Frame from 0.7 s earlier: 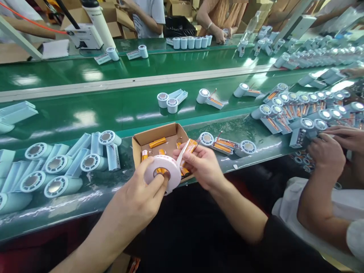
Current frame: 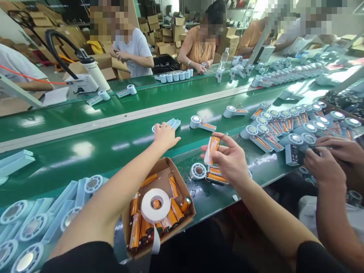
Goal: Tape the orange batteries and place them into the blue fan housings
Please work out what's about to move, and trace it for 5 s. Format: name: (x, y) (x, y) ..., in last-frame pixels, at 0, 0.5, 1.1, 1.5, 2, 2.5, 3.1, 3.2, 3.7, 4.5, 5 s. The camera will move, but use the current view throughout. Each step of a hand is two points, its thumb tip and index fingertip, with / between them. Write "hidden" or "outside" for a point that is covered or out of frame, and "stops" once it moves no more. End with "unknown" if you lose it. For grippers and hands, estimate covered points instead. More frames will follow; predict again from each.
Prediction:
white tape roll: (155, 205) (155, 205) (155, 205) (155, 205) (152, 204) (82, 235) (114, 267) (120, 261) (145, 249) (155, 214) (156, 204)
orange battery: (213, 150) (196, 123) (188, 130) (192, 131) (199, 131) (206, 132) (206, 132) (206, 132) (206, 132) (206, 132) hidden
orange battery: (150, 180) (150, 180) (150, 180) (150, 180) (150, 180) (150, 180) (149, 178) (152, 181) (158, 234) (243, 146) (257, 181)
light blue fan housing: (172, 126) (180, 132) (182, 132) (184, 128) (214, 123) stops
light blue fan housing: (157, 128) (157, 128) (157, 128) (157, 128) (157, 128) (157, 128) (157, 128) (157, 128) (157, 128) (157, 128) (191, 113)
left hand: (177, 138)/(174, 133) (172, 139)/(176, 138) (185, 133)/(182, 130) (189, 129)/(186, 127) (138, 223)/(150, 216) (85, 251)/(86, 241) outside outside (121, 272)/(148, 263) (155, 244)/(162, 225) (200, 119)/(197, 114)
right hand: (208, 151)/(210, 136) (191, 128)/(189, 119) (187, 135)/(184, 131) (182, 137)/(182, 136) (170, 143)/(167, 143) outside (153, 181)/(150, 180) (149, 185)/(142, 184) (163, 247)/(176, 240) (247, 138)/(237, 130) (249, 176)/(244, 163)

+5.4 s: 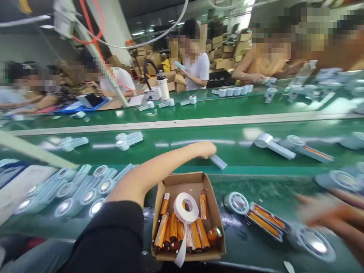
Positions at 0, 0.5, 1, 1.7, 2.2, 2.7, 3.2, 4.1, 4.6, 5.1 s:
white tape roll: (186, 207) (186, 207) (186, 207) (186, 207) (181, 206) (120, 221) (157, 243) (137, 242) outside (172, 245)
orange battery: (262, 192) (221, 157) (220, 155) hidden hidden (242, 170) stops
orange battery: hidden hidden hidden hidden hidden hidden (185, 215) (192, 260) outside outside
light blue fan housing: (215, 159) (215, 158) (217, 157) (226, 154) (232, 181) stops
left hand: (219, 158)/(216, 154) (218, 153)/(216, 150) (221, 150)/(220, 150) (230, 150)/(228, 147) (170, 214)/(182, 210) (117, 233)/(127, 229) (141, 252)/(158, 253) (171, 245)/(155, 255) outside (170, 262)/(177, 261)

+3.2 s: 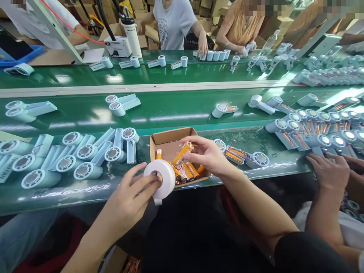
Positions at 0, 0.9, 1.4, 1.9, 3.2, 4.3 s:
white tape roll: (159, 179) (145, 173) (162, 187) (173, 177) (209, 187) (178, 163)
orange battery: (182, 153) (202, 169) (209, 200) (228, 180) (287, 108) hidden
light blue fan housing: (124, 106) (124, 106) (124, 106) (124, 106) (124, 106) (175, 116)
left hand: (145, 189)/(162, 184) (174, 173)/(164, 177) (164, 198)/(177, 195) (174, 185)/(179, 183) (197, 193)/(205, 186) (176, 119)/(172, 121)
right hand: (182, 158)/(181, 141) (193, 186)/(202, 176) (212, 215)/(186, 226) (218, 198)/(198, 179) (275, 115)/(274, 113) unknown

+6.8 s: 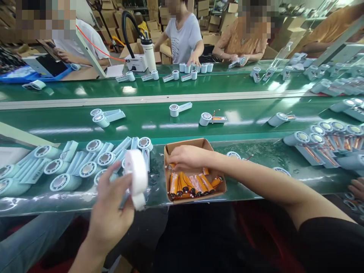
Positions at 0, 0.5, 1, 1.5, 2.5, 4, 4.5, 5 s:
white tape roll: hidden (181, 179) (220, 224) (192, 172) (192, 172) (192, 172) (192, 172) (175, 178)
orange battery: (172, 166) (200, 167) (242, 128) (278, 140) (201, 122) (216, 128) (219, 120) (223, 110)
light blue fan housing: (179, 109) (179, 109) (179, 109) (193, 103) (194, 121) (210, 127) (207, 119) (229, 114)
right hand: (174, 167)/(171, 167) (194, 178)/(190, 170) (245, 126)/(234, 125) (281, 139)/(276, 131) (199, 128)/(198, 123) (214, 126)/(212, 124) (227, 132)/(230, 136) (201, 212)/(194, 205)

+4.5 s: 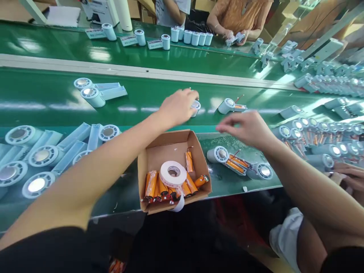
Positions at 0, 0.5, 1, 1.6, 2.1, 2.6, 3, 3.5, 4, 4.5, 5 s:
white tape roll: (173, 174) (147, 191) (87, 218) (146, 209) (164, 210) (211, 234) (169, 178) (169, 178) (169, 178) (169, 178) (157, 190)
orange battery: (214, 112) (242, 100) stops
orange battery: hidden hidden (149, 193) (181, 190) (188, 196) (274, 144) (261, 174) (227, 120) (182, 112) (186, 115) (195, 119)
light blue fan housing: (194, 107) (251, 107) stops
light blue fan housing: (102, 95) (102, 95) (102, 95) (102, 95) (102, 95) (102, 95) (138, 92) (171, 112) (177, 112) (180, 110) (210, 105)
left hand: (192, 116)/(193, 109) (139, 208)/(162, 191) (78, 241)/(88, 223) (124, 225)/(145, 216) (144, 218)/(164, 213) (189, 233)/(202, 227) (145, 102)/(143, 99) (166, 118)/(165, 116) (175, 111)/(170, 110) (180, 102)/(177, 100) (140, 194)/(156, 192)
right hand: (215, 125)/(217, 130) (180, 243)/(173, 220) (149, 190)/(145, 191) (173, 197)/(165, 184) (181, 204)/(189, 199) (265, 147)/(255, 144) (260, 173)/(258, 160) (223, 121)/(227, 112) (179, 116)/(176, 112) (181, 118)/(175, 113) (183, 216)/(182, 204)

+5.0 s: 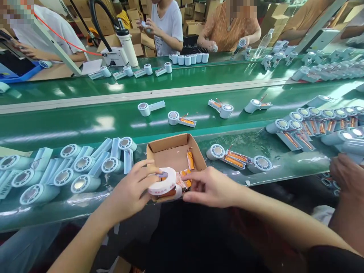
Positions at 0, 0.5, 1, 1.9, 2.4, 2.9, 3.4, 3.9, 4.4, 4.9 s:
white tape roll: (162, 181) (109, 198) (143, 196) (182, 187) (173, 166) (170, 161) stops
orange battery: hidden hidden (162, 165) (206, 168) (246, 155) (242, 130) (173, 105) hidden hidden hidden
light blue fan housing: (150, 108) (150, 108) (150, 108) (150, 108) (150, 108) (170, 106) (168, 114) (170, 113) (170, 112) (179, 107)
left hand: (150, 185)/(162, 183) (114, 218)/(116, 203) (139, 209)/(143, 199) (178, 199)/(184, 191) (177, 161)/(176, 159) (169, 113)/(167, 110) (164, 116)/(165, 117) (173, 113)/(171, 110) (170, 105)/(173, 103) (171, 153)/(170, 151)
right hand: (181, 197)/(183, 192) (160, 232)/(158, 227) (164, 155)/(157, 158) (200, 169)/(201, 161) (246, 150)/(247, 146) (241, 132)/(247, 120) (171, 109)/(171, 106) (168, 119)/(170, 116) (174, 118)/(174, 116) (183, 111)/(180, 109)

